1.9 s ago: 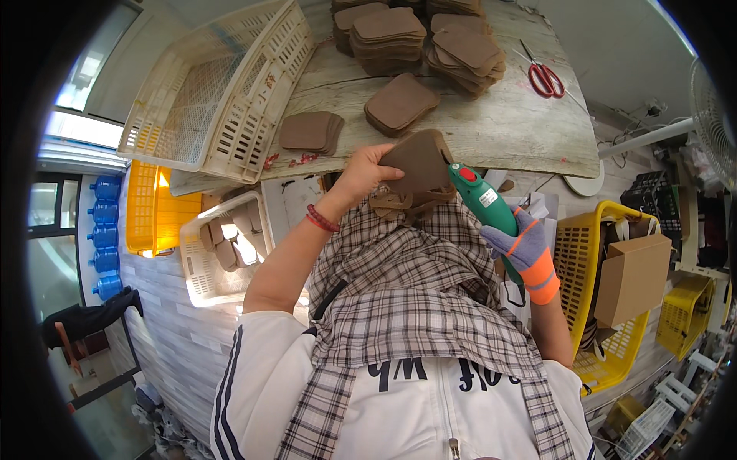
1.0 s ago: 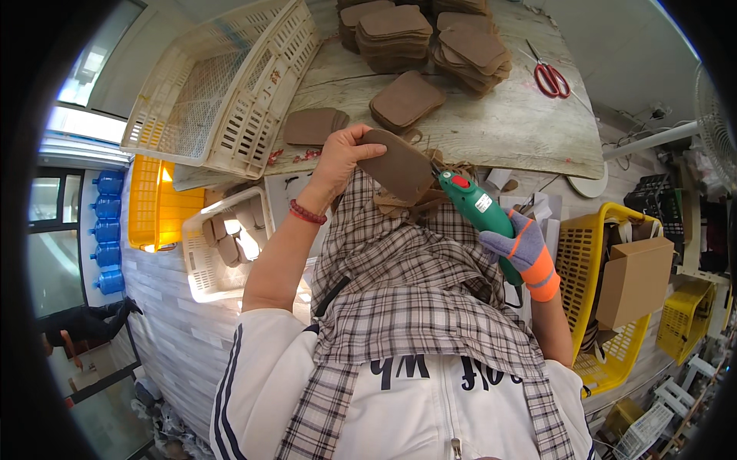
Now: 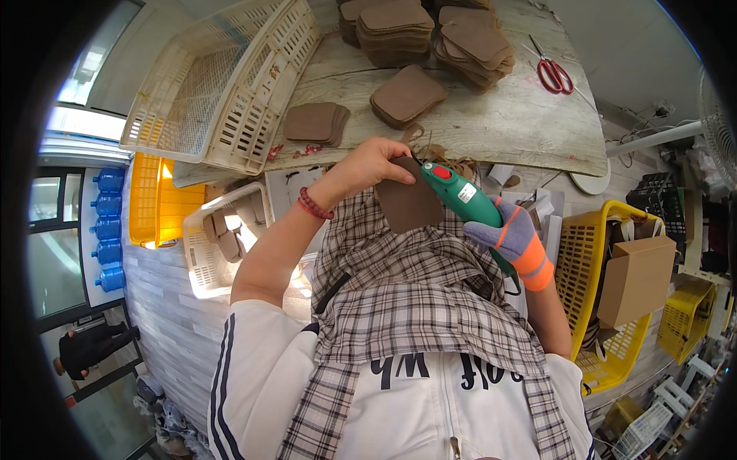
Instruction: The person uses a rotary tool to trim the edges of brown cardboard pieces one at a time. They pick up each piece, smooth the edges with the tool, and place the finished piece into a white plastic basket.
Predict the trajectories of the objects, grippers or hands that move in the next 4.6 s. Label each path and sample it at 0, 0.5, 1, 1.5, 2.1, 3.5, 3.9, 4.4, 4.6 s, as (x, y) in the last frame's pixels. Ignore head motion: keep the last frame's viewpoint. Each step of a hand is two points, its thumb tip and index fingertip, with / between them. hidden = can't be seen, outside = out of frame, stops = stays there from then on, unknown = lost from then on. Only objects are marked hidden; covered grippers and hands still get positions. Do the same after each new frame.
green electric cutting tool: (472, 206) (478, 196) (468, 193) (471, 188) (489, 194) (497, 184) (498, 179) (511, 170) (517, 174)
brown rounded cardboard piece: (408, 195) (385, 139) (348, 121) (384, 127) (308, 123) stops
brown rounded cardboard piece: (409, 92) (409, 92) (409, 92) (409, 92) (409, 92) (407, 82) (427, 88) (451, 118) (453, 127)
left hand: (411, 181)/(418, 171) (367, 140)/(360, 132) (329, 121)/(323, 110) (365, 128)/(359, 118) (291, 109)/(289, 97) (408, 96)/(402, 85) (430, 102)/(423, 90) (450, 134)/(446, 118) (448, 142)/(446, 126)
right hand: (466, 225)/(474, 212) (470, 214)/(479, 202) (459, 212)/(468, 198) (460, 207)/(472, 192) (477, 210)/(489, 199) (485, 199)/(494, 189) (487, 196)/(495, 185) (499, 188)/(505, 178) (505, 190)/(511, 182)

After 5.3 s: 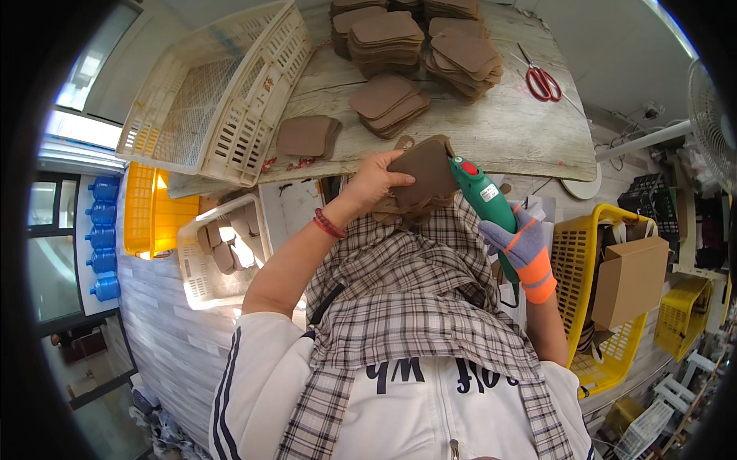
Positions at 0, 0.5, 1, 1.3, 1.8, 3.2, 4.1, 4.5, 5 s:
green electric cutting tool: (492, 207) (491, 213) (484, 218) (480, 220) (466, 215) (478, 201) (492, 188) (502, 180) (497, 213)
brown rounded cardboard piece: (423, 171) (402, 169) (399, 172) (398, 181) (404, 202) (305, 131) stops
brown rounded cardboard piece: (381, 95) (381, 95) (381, 95) (381, 95) (381, 95) (389, 92) (432, 109) (444, 135) (420, 156)
left hand: (412, 177)/(418, 161) (389, 160)/(388, 149) (388, 157)/(388, 145) (391, 164)/(393, 154) (404, 188)/(410, 170) (380, 104)/(372, 101) (434, 127)/(427, 111) (443, 152)/(438, 131) (406, 166)/(412, 145)
right hand: (481, 226)/(490, 212) (484, 233)/(489, 221) (477, 239)/(483, 224) (474, 241)/(480, 226) (462, 238)/(469, 222) (470, 218)/(478, 211) (482, 206)/(490, 192) (490, 196)/(497, 188) (488, 233)/(496, 217)

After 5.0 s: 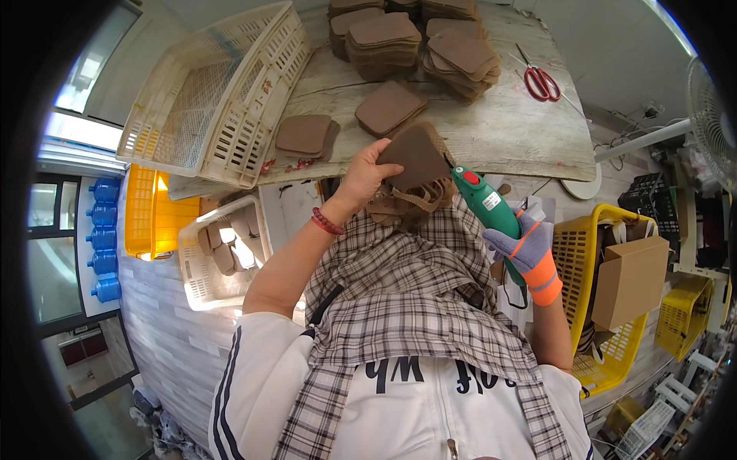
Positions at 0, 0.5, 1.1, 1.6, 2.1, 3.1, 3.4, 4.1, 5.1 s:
green electric cutting tool: (494, 213) (485, 209) (472, 220) (462, 219) (468, 210) (479, 204) (484, 195) (491, 191) (496, 214)
brown rounded cardboard piece: (416, 156) (417, 183) (388, 179) (397, 203) (301, 137) stops
brown rounded cardboard piece: (389, 106) (389, 106) (389, 106) (389, 106) (389, 106) (404, 96) (403, 101) (426, 117) (423, 165)
left hand: (403, 167)/(408, 145) (404, 190)/(413, 170) (382, 165)/(382, 155) (399, 192)/(401, 181) (294, 130)/(291, 114) (392, 111)/(383, 105) (404, 118)/(400, 103) (426, 135)/(423, 119) (410, 174)/(420, 157)
right hand: (485, 233)/(493, 217) (475, 230)/(483, 216) (467, 242)/(473, 226) (455, 239)/(464, 225) (461, 227)/(468, 215) (469, 221)/(478, 212) (474, 211)/(482, 204) (481, 209)/(488, 198) (488, 234)/(496, 218)

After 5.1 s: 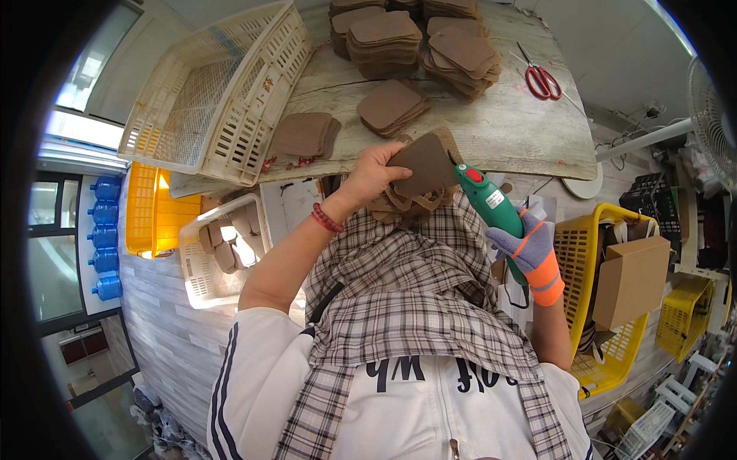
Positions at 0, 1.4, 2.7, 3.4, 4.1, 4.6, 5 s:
green electric cutting tool: (496, 212) (468, 220) (475, 210) (485, 194) (493, 188) (505, 189) (500, 217)
brown rounded cardboard piece: (424, 162) (397, 194) (299, 132) stops
brown rounded cardboard piece: (389, 103) (389, 103) (389, 103) (406, 100) (433, 119) (440, 142) (422, 162)
left hand: (411, 171)/(420, 154) (400, 180)/(399, 170) (378, 110)/(366, 96) (411, 120)/(401, 101) (437, 141)/(429, 118) (434, 164)/(432, 139) (408, 176)/(418, 153)
right hand: (488, 232)/(497, 215) (464, 242)/(471, 225) (468, 228)/(475, 218) (474, 209)/(482, 201) (482, 205)/(490, 194) (494, 204)/(501, 195) (490, 237)/(499, 220)

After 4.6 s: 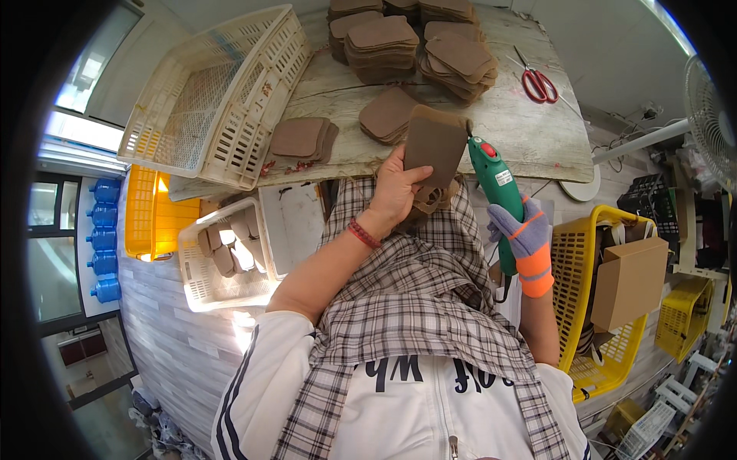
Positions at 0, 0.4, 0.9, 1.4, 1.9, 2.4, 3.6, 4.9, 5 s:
green electric cutting tool: (501, 192) (496, 220) (487, 215) (475, 226) (466, 226) (475, 208) (475, 199) (459, 233) (458, 235)
brown rounded cardboard piece: (435, 146) (418, 166) (415, 188) (389, 184) (399, 205) (403, 183) (410, 147) (404, 248) (404, 249)
left hand: (430, 169)/(429, 143) (404, 180)/(415, 158) (403, 191)/(413, 174) (384, 166)/(385, 157) (402, 191)/(405, 179) (397, 171)/(400, 149) (418, 158)/(410, 139) (386, 229)/(387, 213) (384, 232)/(387, 216)
right hand: (490, 208)/(497, 198) (486, 240)/(495, 223) (479, 236)/(485, 222) (471, 248)/(477, 235) (460, 249)/(468, 232) (466, 228)/(473, 215) (463, 218)/(476, 207) (451, 253)/(462, 233) (449, 256)/(460, 235)

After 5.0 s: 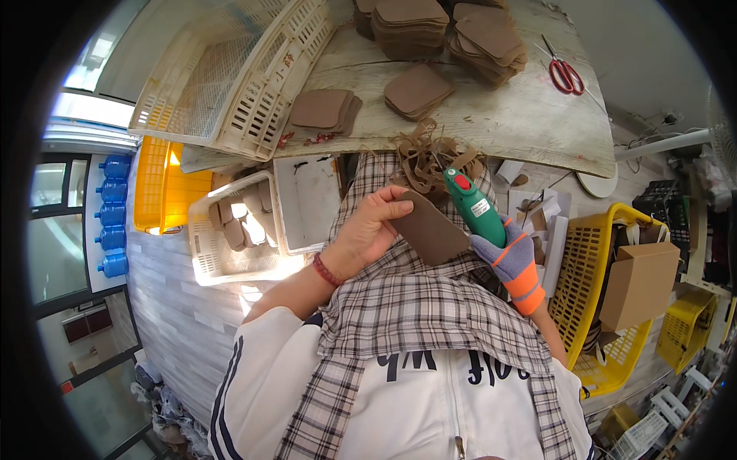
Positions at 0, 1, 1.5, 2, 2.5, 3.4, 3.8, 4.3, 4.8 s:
green electric cutting tool: (480, 216) (482, 230) (480, 225) (495, 214) (496, 208) (507, 185) (508, 179) (512, 176) (523, 172)
brown rounded cardboard piece: (427, 227) (404, 194) (390, 186) (314, 106) stops
brown rounded cardboard piece: (417, 89) (417, 89) (417, 89) (417, 89) (417, 89) (421, 76) (434, 82) (450, 99) (460, 124)
left hand: (407, 208)/(410, 192) (414, 185)/(414, 158) (400, 177)/(404, 132) (299, 107)/(286, 101) (402, 98)/(387, 79) (425, 94)/(420, 78) (439, 96)/(430, 82) (455, 115)/(449, 99) (457, 140)/(457, 126)
right hand: (471, 238)/(482, 217) (473, 259)/(489, 225) (470, 252)/(485, 222) (485, 237)/(501, 216) (486, 226)/(500, 212) (494, 200)/(504, 193) (496, 196)/(505, 189) (501, 193)/(507, 184) (511, 189)/(518, 182)

